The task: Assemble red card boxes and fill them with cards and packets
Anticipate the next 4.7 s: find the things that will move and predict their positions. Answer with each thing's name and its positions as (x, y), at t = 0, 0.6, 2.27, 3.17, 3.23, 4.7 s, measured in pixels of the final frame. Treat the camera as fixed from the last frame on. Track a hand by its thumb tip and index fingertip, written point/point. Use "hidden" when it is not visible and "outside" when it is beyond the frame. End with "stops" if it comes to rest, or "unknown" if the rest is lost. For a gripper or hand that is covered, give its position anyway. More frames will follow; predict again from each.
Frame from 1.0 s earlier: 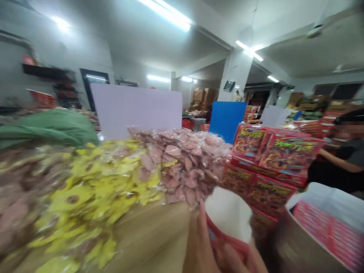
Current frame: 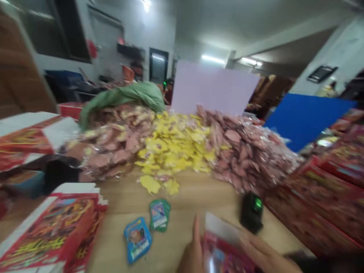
red card box: (225, 250) outside (231, 210) (244, 218) (250, 225) (216, 213)
left hand: (212, 243)/(203, 214) (226, 260)/(223, 228) (221, 212)/(231, 205) (238, 226)/(244, 212) (242, 229)/(249, 213) (209, 229)/(213, 218)

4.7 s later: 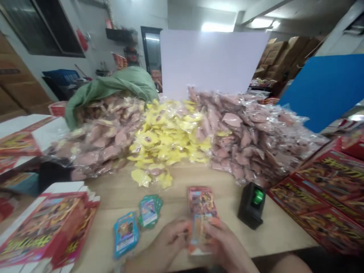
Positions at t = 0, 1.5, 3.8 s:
red card box: (201, 209) (144, 177) outside
left hand: (187, 230)/(196, 216) (140, 162)/(150, 171) outside/(216, 239)

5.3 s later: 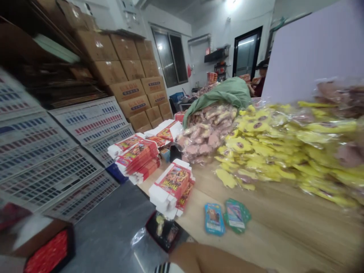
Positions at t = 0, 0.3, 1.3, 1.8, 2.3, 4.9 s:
red card box: hidden outside outside (320, 259) hidden hidden
red card box: (172, 182) (172, 182) (172, 185) (246, 218) hidden hidden

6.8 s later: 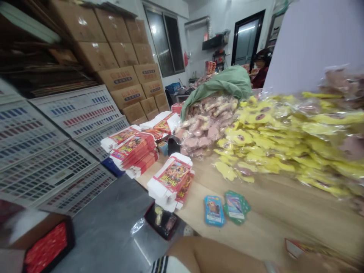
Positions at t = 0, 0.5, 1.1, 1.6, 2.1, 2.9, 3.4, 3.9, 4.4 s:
small bunch of trading cards: hidden hidden (223, 201) (224, 206) (226, 206) (253, 188) (247, 163) outside outside

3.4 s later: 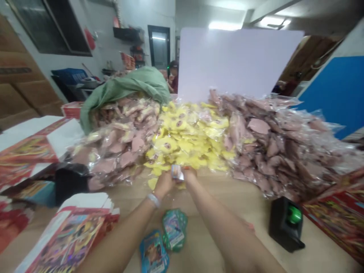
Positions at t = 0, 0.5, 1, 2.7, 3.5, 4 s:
red card box: (248, 252) (248, 252) (273, 257) outside outside (254, 230)
small bunch of trading cards: (179, 173) (263, 229) outside hidden hidden hidden
left hand: (175, 177)/(175, 175) (231, 228)/(244, 218) outside/(294, 242) outside outside/(236, 267) (263, 257)/(272, 243)
right hand: (184, 164)/(182, 165) (267, 219)/(259, 210) outside outside outside unknown

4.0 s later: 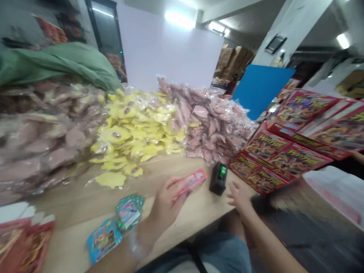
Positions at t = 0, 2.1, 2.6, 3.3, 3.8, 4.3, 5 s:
red card box: (188, 186) (316, 103) (299, 114) stops
red card box: (11, 243) hidden (238, 171) (214, 230) (210, 240) (210, 242) (202, 189)

